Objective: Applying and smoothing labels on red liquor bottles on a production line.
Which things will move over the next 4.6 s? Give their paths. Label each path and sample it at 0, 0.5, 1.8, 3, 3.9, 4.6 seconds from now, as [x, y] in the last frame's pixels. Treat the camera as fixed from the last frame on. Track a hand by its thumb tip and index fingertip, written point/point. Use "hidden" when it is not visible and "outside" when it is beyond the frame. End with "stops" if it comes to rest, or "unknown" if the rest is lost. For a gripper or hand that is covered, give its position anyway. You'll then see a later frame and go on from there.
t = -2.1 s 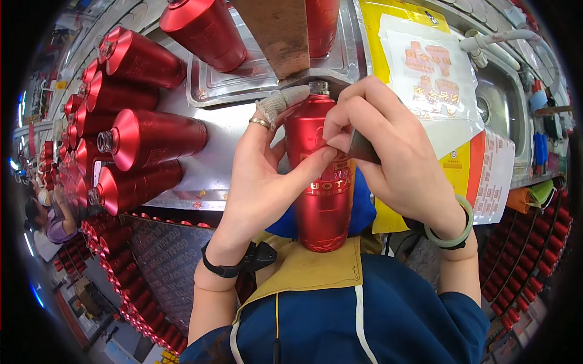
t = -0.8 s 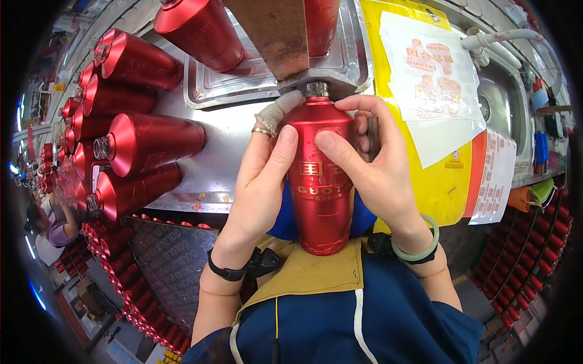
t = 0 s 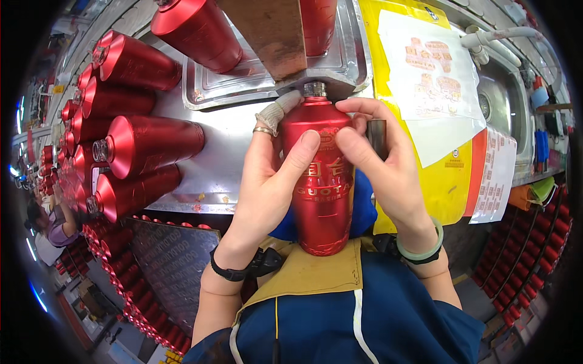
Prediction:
dark green scraper card: [376, 137] [377, 135] [398, 133] [376, 154] [374, 160] [376, 170]
left hand: [308, 132]/[300, 98] [309, 134]/[302, 96] [296, 151]/[292, 116] [289, 152]/[301, 122] [272, 150]/[296, 125] [312, 182]/[289, 125]
right hand: [336, 138]/[341, 111] [336, 134]/[338, 110] [368, 129]/[362, 95] [345, 150]/[345, 120] [330, 170]/[344, 119] [329, 191]/[348, 124]

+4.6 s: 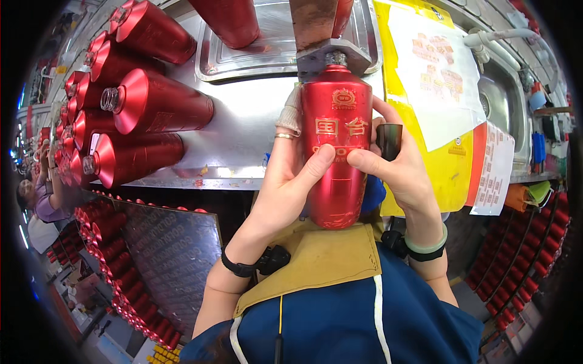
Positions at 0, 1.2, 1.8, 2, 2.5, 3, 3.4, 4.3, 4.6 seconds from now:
red liquor bottle with gold lettering: [337, 143] [338, 143] [330, 149] [341, 148] [334, 143] [336, 141] [334, 127] [337, 144] [336, 133]
dark green scraper card: [389, 141] [394, 145] [366, 124] [399, 118] [386, 130] hidden hidden [393, 153] [411, 151]
left hand: [328, 146]/[306, 94] [309, 111]/[312, 85] [301, 121]/[292, 88] [350, 178]/[327, 121] [335, 174]/[307, 124] [350, 213]/[298, 128] [360, 210]/[289, 139] [340, 197]/[308, 116] [355, 183]/[353, 133]
right hand: [345, 156]/[361, 100] [358, 141]/[366, 102] [379, 119]/[377, 92] [394, 116]/[401, 98] [392, 125]/[398, 109] [363, 174]/[347, 168] [319, 170]/[311, 155] [394, 166]/[402, 149] [418, 144]/[431, 120]

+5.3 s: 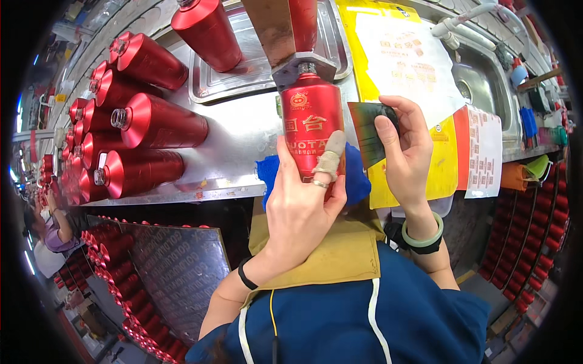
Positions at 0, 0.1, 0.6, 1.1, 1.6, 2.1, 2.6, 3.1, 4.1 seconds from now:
red liquor bottle with gold lettering: [312, 133] [314, 134] [316, 142] [316, 146] [317, 144] [316, 142] [314, 135] [314, 143] [316, 140]
dark green scraper card: [370, 130] [373, 130] [315, 196] [307, 76] [322, 111] [368, 145] [359, 144] stops
left hand: [334, 183]/[327, 142] [335, 180]/[316, 142] [331, 202]/[303, 148] [328, 201]/[282, 149] [327, 206]/[284, 146] [339, 185]/[302, 136] [329, 168]/[335, 131] [329, 169]/[293, 136] [328, 169]/[300, 148]
right hand: [379, 121]/[381, 103] [380, 122]/[382, 103] [338, 181]/[322, 173] [316, 103]/[306, 87] [343, 136]/[324, 136] [375, 133]/[381, 113] [368, 131]/[367, 116] [360, 130]/[363, 115] [359, 132]/[359, 116]

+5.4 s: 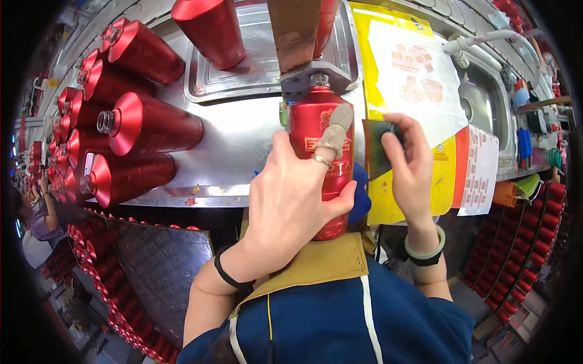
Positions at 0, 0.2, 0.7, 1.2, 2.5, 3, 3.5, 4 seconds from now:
dark green scraper card: [379, 144] [381, 116] [337, 124] [426, 179] hidden [475, 130] [492, 156] hidden
left hand: [341, 188]/[323, 150] [341, 190]/[326, 152] [328, 223]/[291, 158] [331, 230]/[310, 159] [317, 222]/[298, 161] [319, 225]/[293, 156] [317, 226]/[296, 158] [319, 219]/[293, 158]
right hand: [385, 134]/[384, 117] [384, 121]/[381, 97] [337, 138]/[328, 128] [401, 187]/[415, 168] [481, 180]/[487, 180] [473, 110]/[471, 102] [486, 140]/[478, 130] [477, 193]/[477, 176]

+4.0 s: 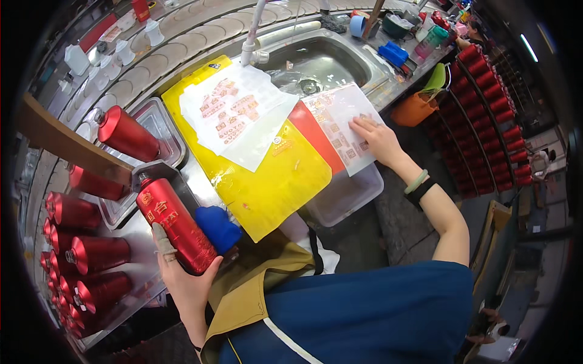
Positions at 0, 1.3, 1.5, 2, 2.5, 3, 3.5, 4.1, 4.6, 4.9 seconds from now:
dark green scraper card: hidden hidden [211, 242] [219, 228] [223, 224] [222, 225] [219, 227] [218, 226] [214, 222] [213, 221]
small square gold decal: hidden [221, 234] [186, 247] [190, 238] [195, 233] [192, 237] stops
left hand: [215, 260]/[161, 231] [226, 267]/[162, 231] [207, 267]/[161, 232] [192, 248]/[162, 226] [197, 247]/[163, 228] [194, 251]/[163, 230] unknown
right hand: [365, 137]/[351, 125] [231, 228]/[227, 223] [194, 254]/[185, 242] [196, 239]/[201, 219] [206, 233]/[206, 220] [204, 242]/[206, 223] [200, 245]/[205, 223] [199, 246]/[204, 224] [191, 237]/[204, 222] [190, 236]/[203, 222]

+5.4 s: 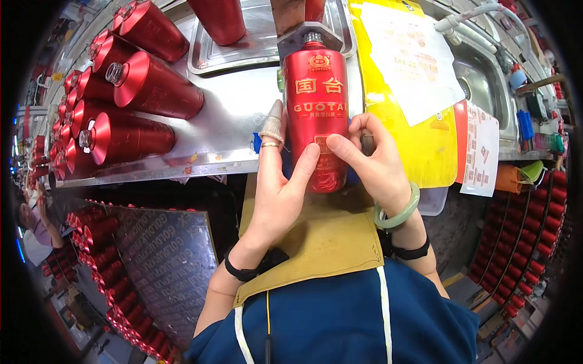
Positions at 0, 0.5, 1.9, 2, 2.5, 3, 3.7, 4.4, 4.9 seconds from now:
red liquor bottle with gold lettering: [317, 115] [318, 114] [304, 114] stops
dark green scraper card: [367, 144] [364, 145] hidden hidden hidden hidden hidden [456, 197] hidden
small square gold decal: [323, 145] [323, 145] [297, 140] [295, 140] stops
white sheet of small square decals: [480, 149] [480, 149] [476, 151] [473, 151] [522, 142] [491, 151] [490, 149] [489, 149] [475, 145]
left hand: [314, 147]/[281, 108] [325, 158]/[279, 110] [316, 193]/[284, 144] [315, 193]/[284, 144] [312, 191]/[283, 143] [311, 189]/[283, 139] [312, 188]/[279, 137] [307, 188]/[280, 138] [305, 188]/[281, 140]
right hand: [329, 139]/[347, 136] [358, 134]/[362, 116] [492, 179]/[490, 194] [483, 191]/[479, 200] [539, 171]/[538, 171] [535, 142]/[532, 139] [457, 187]/[466, 172] [459, 179]/[457, 174] [491, 129]/[489, 126]

